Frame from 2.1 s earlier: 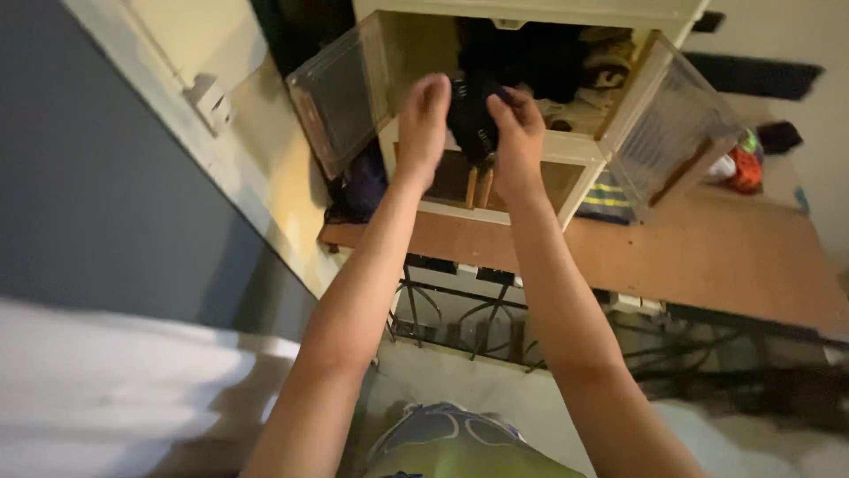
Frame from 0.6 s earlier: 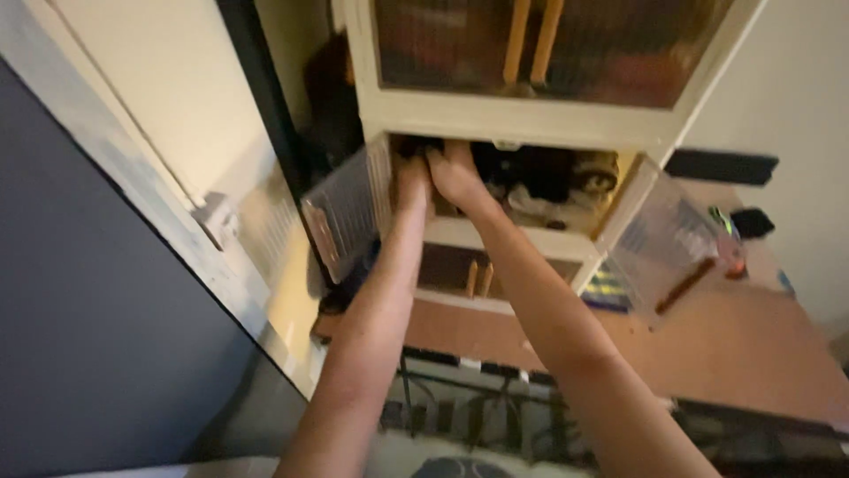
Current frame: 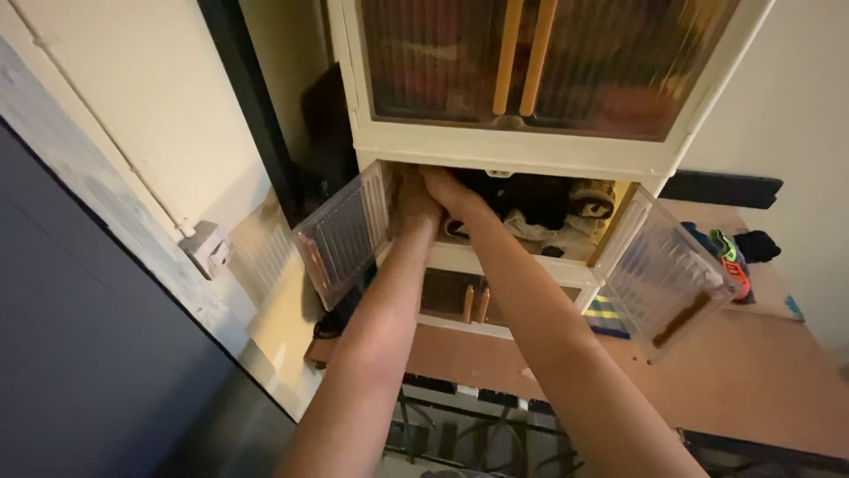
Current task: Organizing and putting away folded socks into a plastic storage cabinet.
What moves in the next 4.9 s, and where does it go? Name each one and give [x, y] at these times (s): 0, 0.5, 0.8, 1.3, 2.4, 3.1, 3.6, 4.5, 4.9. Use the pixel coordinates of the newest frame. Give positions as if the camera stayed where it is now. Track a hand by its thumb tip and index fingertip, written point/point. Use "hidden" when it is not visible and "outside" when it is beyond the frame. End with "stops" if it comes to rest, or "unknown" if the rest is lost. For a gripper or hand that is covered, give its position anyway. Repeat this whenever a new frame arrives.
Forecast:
plain black folded socks: [756, 247] [756, 247] [756, 247] [756, 247] [756, 247] [756, 247] [756, 247] [841, 232] [822, 253]
left hand: [420, 142]/[410, 121] [435, 194]/[435, 181] [430, 284]/[429, 259] [538, 414]/[526, 396] outside outside [823, 255]/[818, 230] outside outside/[828, 231]
right hand: [417, 162]/[417, 151] [435, 194]/[425, 187] [466, 303]/[459, 263] [596, 433]/[584, 401] outside outside [839, 271]/[820, 264] outside/[833, 232] outside/[833, 237]

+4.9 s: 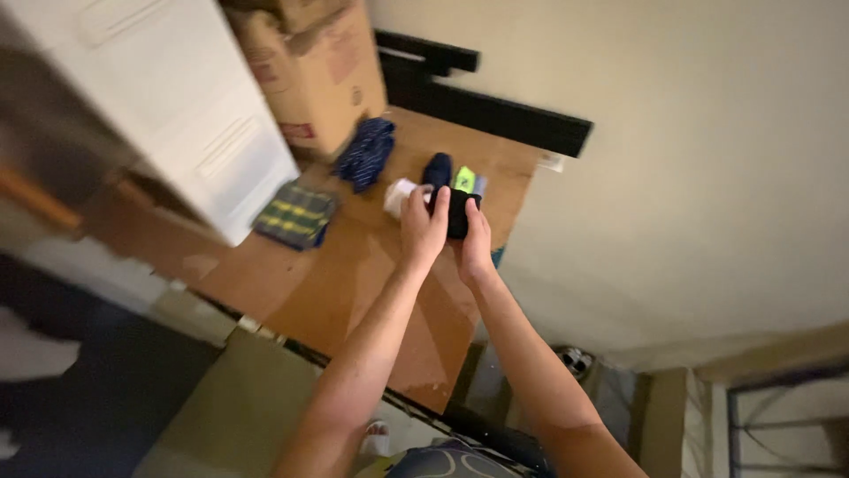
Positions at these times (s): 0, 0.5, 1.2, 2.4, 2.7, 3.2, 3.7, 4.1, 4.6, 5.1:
plain black folded socks: [455, 212] [319, 288] [100, 410] [106, 249] [131, 208] [141, 113] [157, 93] [168, 78] [181, 62] [181, 62]
left hand: [446, 191]/[436, 188] [284, 278]/[285, 283] outside outside outside outside outside outside outside outside
right hand: [472, 202]/[459, 196] [299, 268]/[292, 279] outside outside outside/[0, 191] outside outside outside outside outside

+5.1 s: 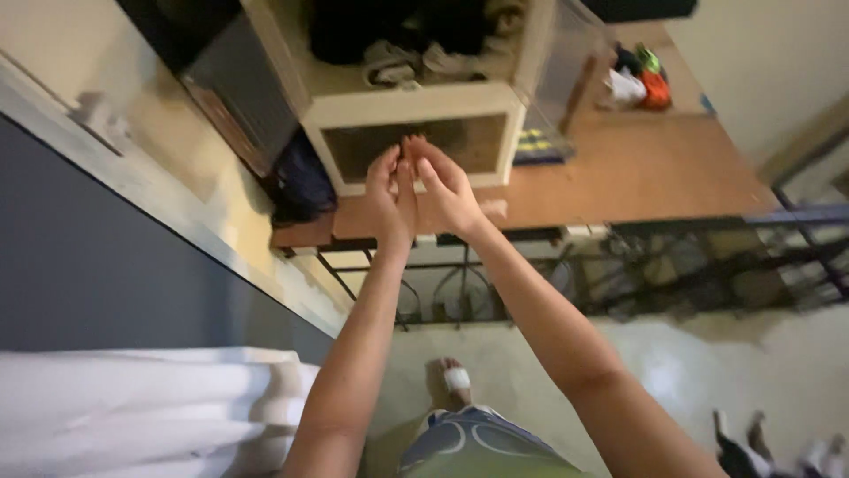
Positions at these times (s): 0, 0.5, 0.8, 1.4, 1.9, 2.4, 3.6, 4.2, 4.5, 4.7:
orange and grey folded socks: [655, 90] [655, 90] [655, 90] [655, 90] [655, 90] [693, 68] [652, 96] [546, 236] [506, 289] [474, 305]
left hand: [404, 161]/[399, 147] [564, 237]/[560, 224] [695, 238]/[693, 225] [839, 217]/[840, 199] [788, 99]/[803, 69] [729, 79]/[732, 67] [685, 57]/[669, 79] [560, 226]/[555, 233] [502, 292]/[504, 297] [469, 312]/[463, 316]
right hand: [421, 163]/[415, 139] [596, 234]/[586, 219] [720, 241]/[705, 227] outside/[832, 210] [819, 119]/[797, 113] [774, 70]/[756, 70] [694, 59]/[683, 72] [567, 217]/[561, 229] [527, 273]/[520, 283] [492, 290]/[486, 294]

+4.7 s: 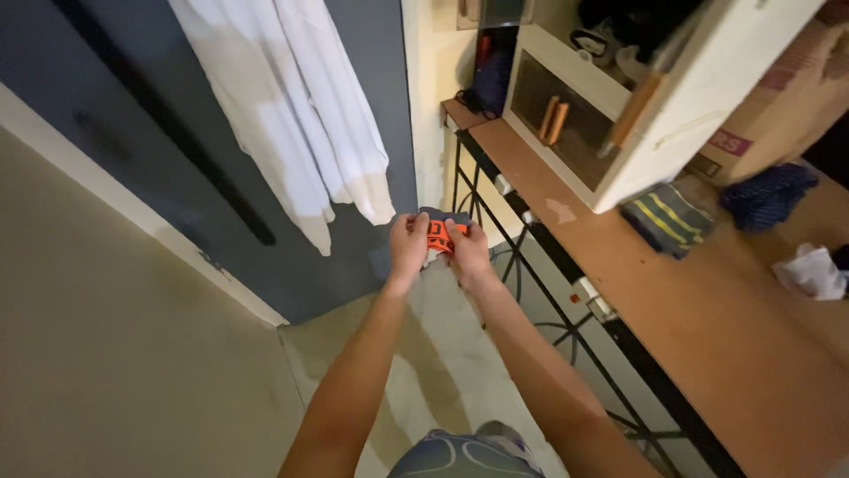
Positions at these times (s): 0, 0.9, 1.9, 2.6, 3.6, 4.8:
orange and grey folded socks: [442, 232] [536, 16] hidden hidden [591, 26] [591, 26]
left hand: [423, 212]/[422, 217] [514, 17]/[515, 2] [585, 20]/[586, 8] [562, 3]/outside [606, 286]/[620, 289] outside
right hand: [450, 219]/[447, 223] [539, 23]/[539, 17] [569, 13]/[575, 4] [553, 11]/outside [616, 327]/[631, 312] outside

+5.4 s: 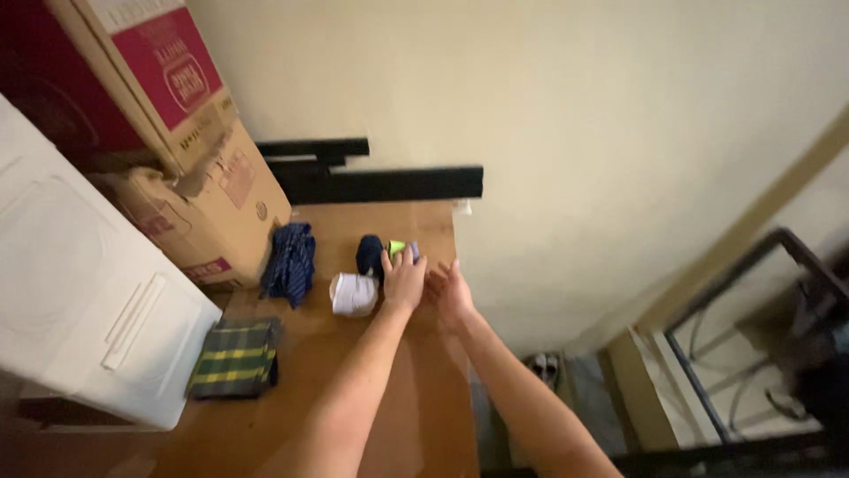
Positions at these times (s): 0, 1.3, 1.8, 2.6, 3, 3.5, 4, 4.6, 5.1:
neon green and grey folded socks: [402, 251] [318, 346] outside outside outside outside outside outside outside
left hand: [420, 267]/[423, 254] [293, 338]/[302, 348] outside outside outside outside outside outside outside
right hand: [457, 262]/[437, 259] [310, 327]/[314, 342] outside outside outside outside outside outside outside

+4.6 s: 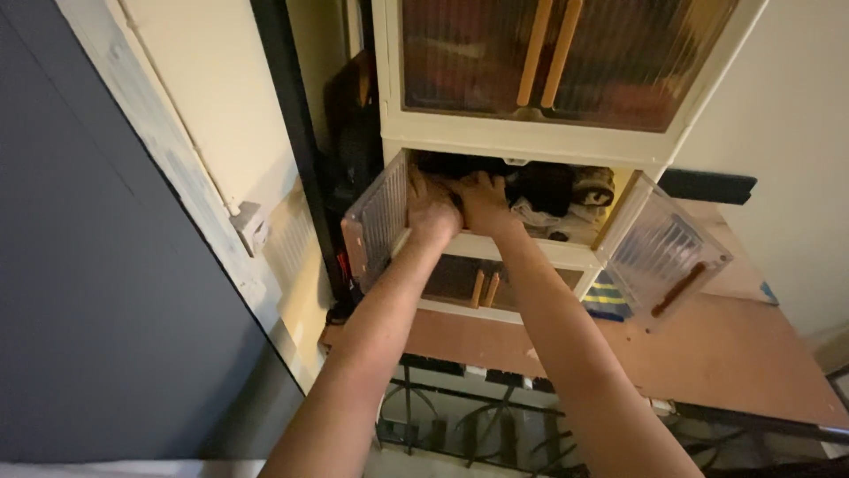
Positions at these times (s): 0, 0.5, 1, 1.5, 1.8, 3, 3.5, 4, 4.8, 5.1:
white folded socks: [695, 255] [695, 255] [695, 255] [695, 255] [695, 255] [694, 258] [700, 244] [686, 261] [637, 329] [614, 394]
left hand: [449, 203]/[430, 164] [451, 228]/[449, 206] [544, 325]/[547, 315] [777, 414]/[786, 407] outside [760, 273]/[758, 248] [770, 234]/[751, 221] [752, 227]/[724, 235] [718, 299]/[699, 309] [697, 374]/[671, 386]
right hand: [452, 216]/[445, 183] [452, 220]/[450, 205] [545, 327]/[549, 311] [777, 417]/[778, 408] outside [793, 270]/[758, 263] [770, 233]/[734, 228] [746, 233]/[728, 242] [693, 291]/[678, 309] [677, 354]/[664, 378]

